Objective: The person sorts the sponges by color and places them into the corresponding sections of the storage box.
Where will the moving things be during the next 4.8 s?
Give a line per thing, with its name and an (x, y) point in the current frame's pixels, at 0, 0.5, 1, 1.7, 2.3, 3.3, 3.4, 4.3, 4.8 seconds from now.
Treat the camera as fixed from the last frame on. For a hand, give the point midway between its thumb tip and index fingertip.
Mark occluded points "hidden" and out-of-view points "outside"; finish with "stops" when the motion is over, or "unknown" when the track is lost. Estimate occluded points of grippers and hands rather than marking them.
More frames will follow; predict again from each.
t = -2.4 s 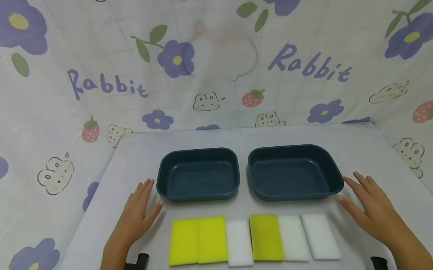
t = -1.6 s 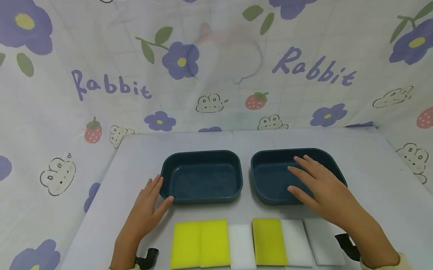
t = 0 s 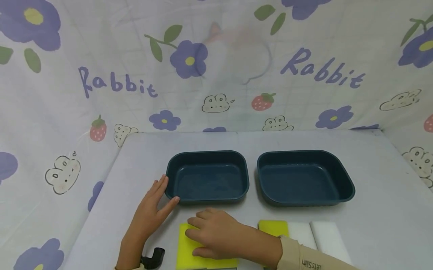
yellow sponge: (189, 248) (190, 248) (190, 247) (191, 237) (196, 215) (203, 184) (203, 183) (203, 185) (199, 185)
right hand: (196, 234) (195, 247) (195, 248) (195, 233) (200, 212) (206, 183) (207, 182) (207, 185) (203, 186)

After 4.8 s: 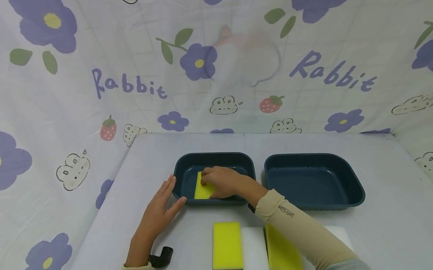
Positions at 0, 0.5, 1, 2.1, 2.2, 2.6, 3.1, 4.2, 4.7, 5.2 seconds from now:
yellow sponge: (206, 186) (201, 186) (197, 185) stops
right hand: (210, 187) (205, 187) (201, 186) (196, 183) (197, 182) (203, 186) (222, 211) (228, 245) (228, 244) (232, 246)

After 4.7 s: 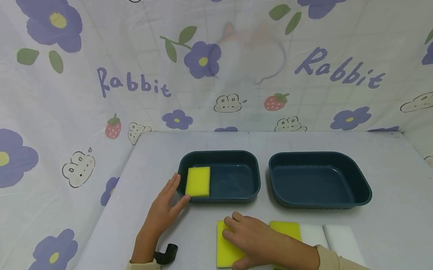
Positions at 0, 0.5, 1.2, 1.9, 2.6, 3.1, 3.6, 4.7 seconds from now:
yellow sponge: (230, 245) (230, 244) (230, 244) (230, 244) (231, 239) (232, 218) (233, 203) (233, 184)
right hand: (232, 243) (236, 245) (236, 243) (234, 242) (234, 236) (237, 217) (237, 204) (237, 183)

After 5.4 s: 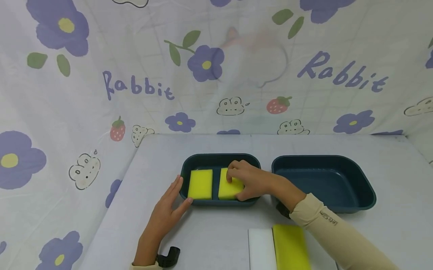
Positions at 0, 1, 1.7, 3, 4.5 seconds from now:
yellow sponge: (231, 184) (226, 186) (223, 185) stops
right hand: (235, 184) (230, 190) (227, 189) (245, 190) (278, 252)

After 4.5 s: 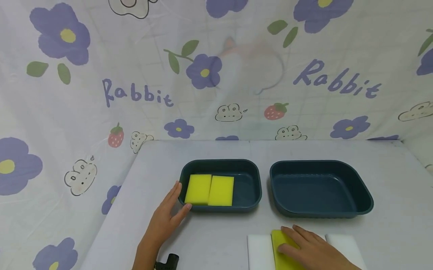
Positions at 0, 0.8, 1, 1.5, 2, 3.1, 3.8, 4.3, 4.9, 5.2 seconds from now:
darker yellow sponge: (289, 251) (291, 250) (292, 249) (290, 244) (280, 230) (253, 203) (244, 197) (244, 194) (245, 192) (244, 190)
right hand: (277, 257) (278, 254) (280, 252) (281, 246) (273, 229) (252, 196) (244, 191) (245, 188) stops

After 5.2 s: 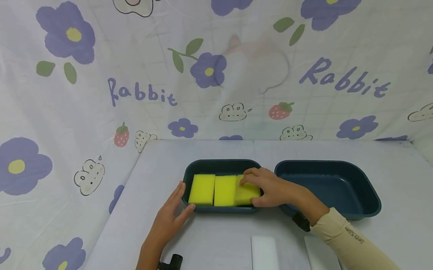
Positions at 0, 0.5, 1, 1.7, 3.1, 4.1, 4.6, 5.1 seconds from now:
right hand: (248, 187) (246, 190) (241, 194) (256, 194) (350, 208) (345, 210) stops

